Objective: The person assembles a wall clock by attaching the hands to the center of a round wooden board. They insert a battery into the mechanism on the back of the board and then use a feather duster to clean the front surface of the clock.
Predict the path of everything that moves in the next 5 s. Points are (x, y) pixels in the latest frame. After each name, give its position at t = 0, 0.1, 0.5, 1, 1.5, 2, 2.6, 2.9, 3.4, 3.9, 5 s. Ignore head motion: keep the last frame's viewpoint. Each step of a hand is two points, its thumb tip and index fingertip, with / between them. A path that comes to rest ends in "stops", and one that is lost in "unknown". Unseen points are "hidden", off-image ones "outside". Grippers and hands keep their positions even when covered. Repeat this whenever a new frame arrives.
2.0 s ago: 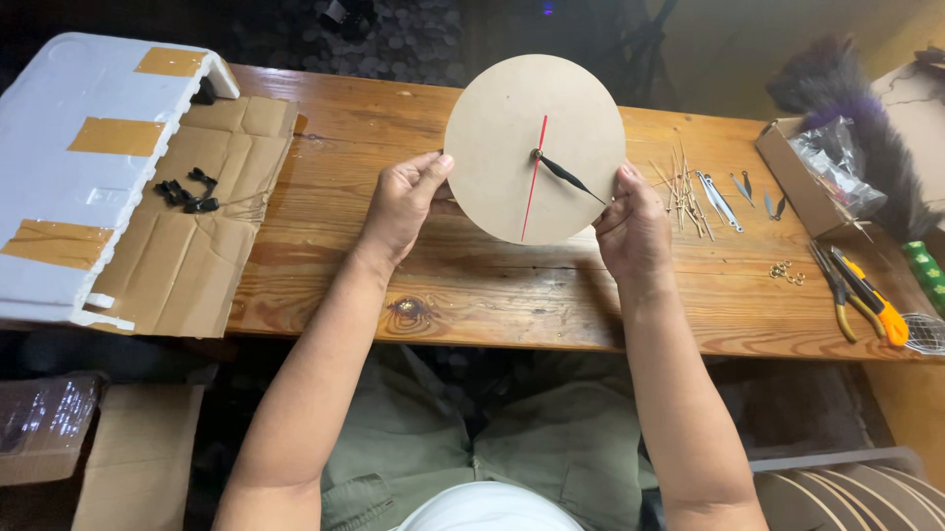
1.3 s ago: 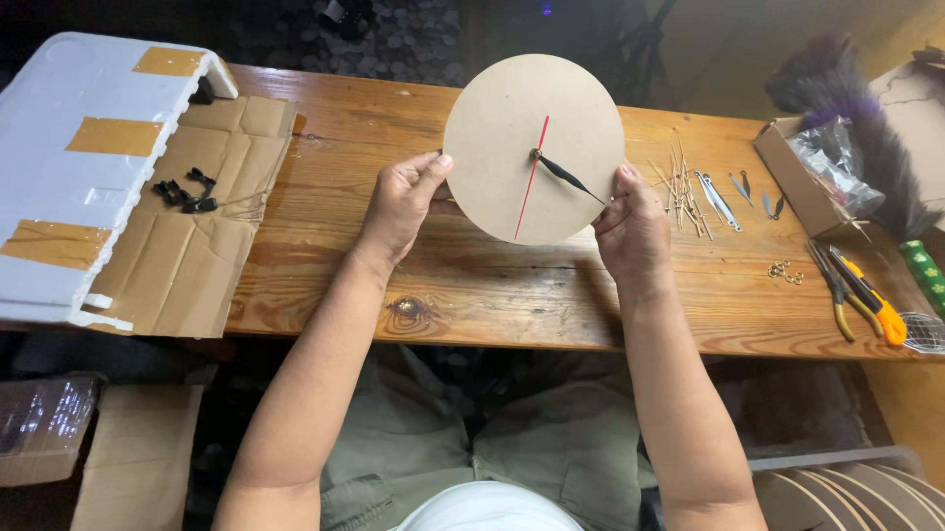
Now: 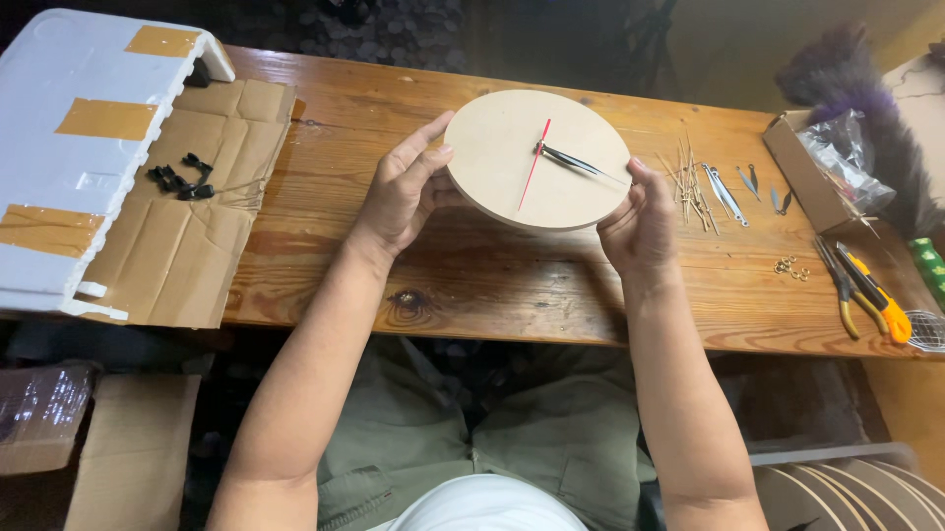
right hand: (634, 152)/(611, 150) (635, 154)/(611, 150) (638, 162)/(623, 149) (637, 163)/(621, 144) (636, 162)/(622, 141) (635, 160)/(620, 139) (634, 162)/(621, 143) (631, 164)/(618, 143) (630, 162)/(618, 141) (632, 164)/(623, 139) (612, 175)/(620, 141)

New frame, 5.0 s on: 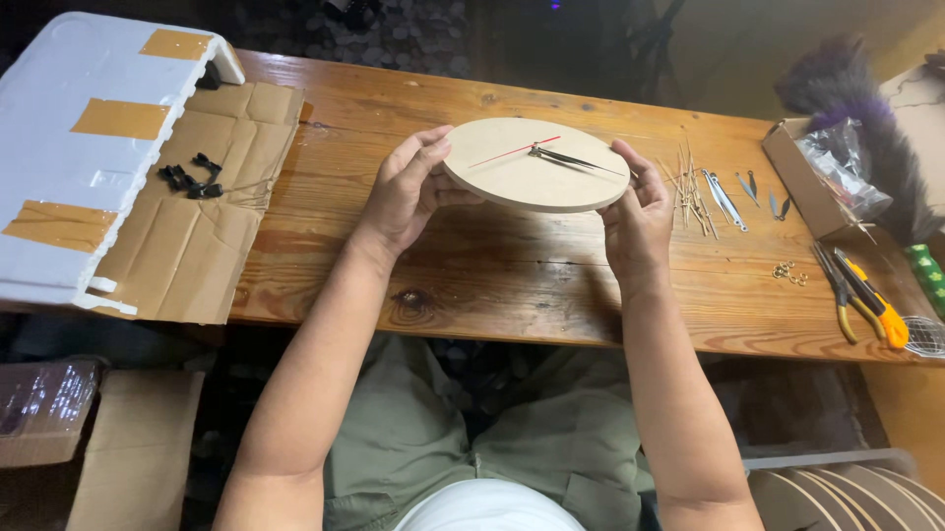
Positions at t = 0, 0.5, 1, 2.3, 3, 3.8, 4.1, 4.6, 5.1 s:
round wooden wall clock: (534, 164) (546, 158) (552, 139) (573, 166) (576, 156) (559, 144) (555, 150) (548, 149) (543, 149)
blue and white AA battery: hidden hidden (568, 162) (601, 178) (572, 170) (565, 154) (557, 162) (544, 174) (542, 171)
left hand: (444, 143)/(454, 130) (440, 151)/(453, 140) (478, 164)/(461, 168) (576, 185)/(560, 133) (550, 150)/(530, 150) (547, 146)/(539, 131) (557, 150)/(527, 131) (549, 156)/(521, 133) (547, 149)/(519, 130)
right hand: (613, 179)/(622, 146) (624, 173)/(632, 147) (628, 164)/(623, 163) (615, 141)/(636, 142) (628, 122)/(629, 118) (577, 159)/(578, 162) (569, 151)/(572, 154) (564, 148)/(563, 146) (563, 148)/(562, 142)

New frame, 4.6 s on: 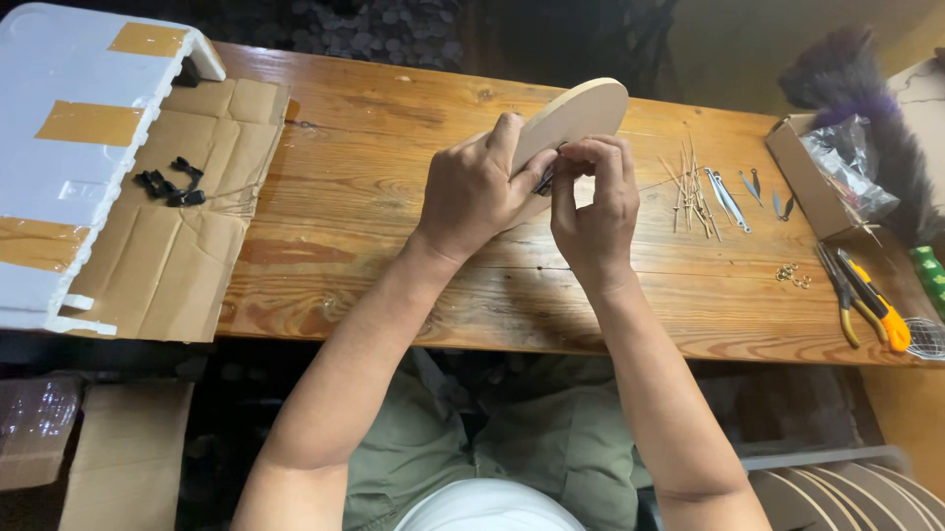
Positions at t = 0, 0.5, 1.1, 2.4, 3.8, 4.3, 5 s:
round wooden wall clock: (549, 153) (544, 153) (546, 152) (541, 154) (484, 99) (460, 90) (470, 86)
blue and white AA battery: (545, 178) (542, 175) (541, 176) (804, 221) stops
black and purple feather duster: (874, 137) (874, 137) (874, 137) (874, 137) (851, 102) (474, 113) (524, 107)
left hand: (551, 161)/(521, 136) (548, 154)/(518, 133) (550, 156)/(512, 138) (502, 146)/(480, 149) (407, 54)/(423, 82) (383, 87)/(391, 84) (389, 76)/(405, 89)
right hand: (566, 152)/(565, 151) (565, 153)/(564, 147) (558, 167)/(571, 161) (806, 225)/(809, 224) (865, 245)/(889, 199) (588, 250)/(575, 206) (615, 252)/(611, 204)

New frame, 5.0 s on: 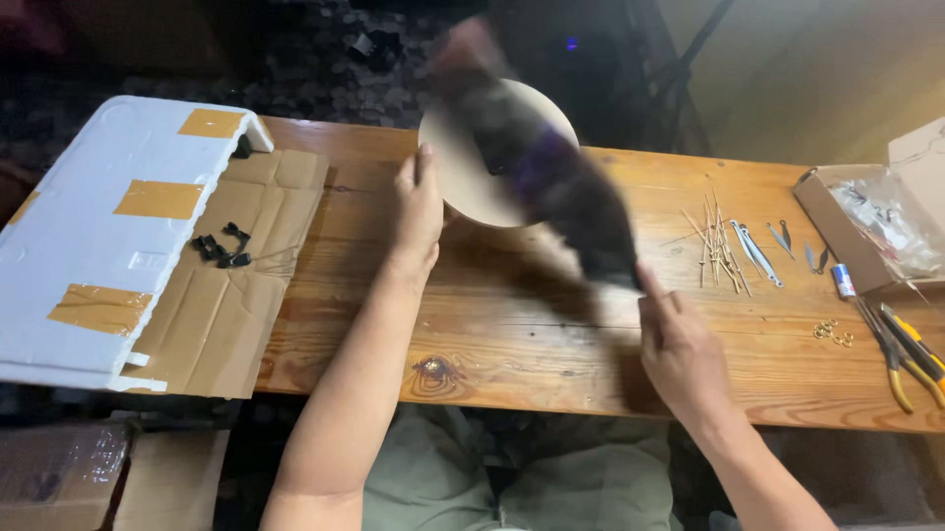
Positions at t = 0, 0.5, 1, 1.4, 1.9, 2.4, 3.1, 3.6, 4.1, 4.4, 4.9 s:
round wooden wall clock: (498, 153) (497, 144) (500, 138) (529, 142) (581, 192) (572, 173) (518, 166) (493, 161) (490, 163) (489, 162) (484, 157)
black and purple feather duster: (549, 174) (509, 214) (596, 162) (703, 113) (721, 97) (720, 98) (704, 103) (630, 189) (616, 175) (518, 209) (620, 177)
left hand: (424, 149)/(438, 158) (427, 174)/(443, 173) (435, 146)/(446, 156) (457, 154)/(463, 164) (550, 221)/(541, 209) (527, 196)/(510, 168) (461, 148)/(477, 155) (432, 151)/(452, 147) (408, 147)/(445, 155) (446, 183)/(413, 142) (397, 148)/(440, 150)
right hand: (644, 310)/(637, 264) (639, 341)/(620, 293) (668, 322)/(660, 279) (691, 229)/(677, 238) (662, 177)/(649, 207) (648, 204)/(664, 206) (692, 216)/(671, 226) (678, 326)/(683, 275) (671, 351)/(678, 296) (604, 380)/(598, 319) (659, 365)/(666, 308)

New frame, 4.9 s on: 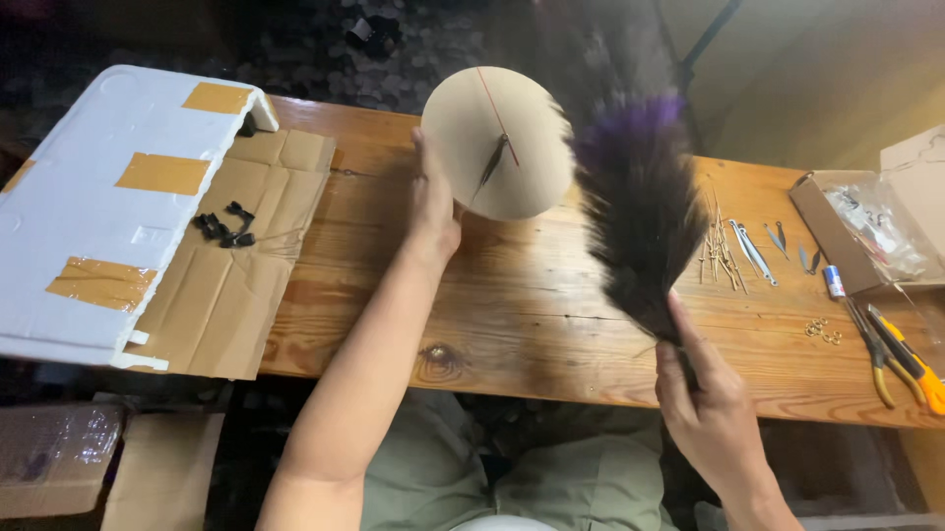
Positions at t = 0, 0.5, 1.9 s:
round wooden wall clock: (498, 143) (495, 144) (561, 182)
black and purple feather duster: (632, 170) (611, 199) (908, 195)
left hand: (414, 128)/(452, 134) (421, 132)/(458, 138) (487, 148)/(518, 152)
right hand: (663, 355)/(673, 300) (662, 350)/(671, 300) outside

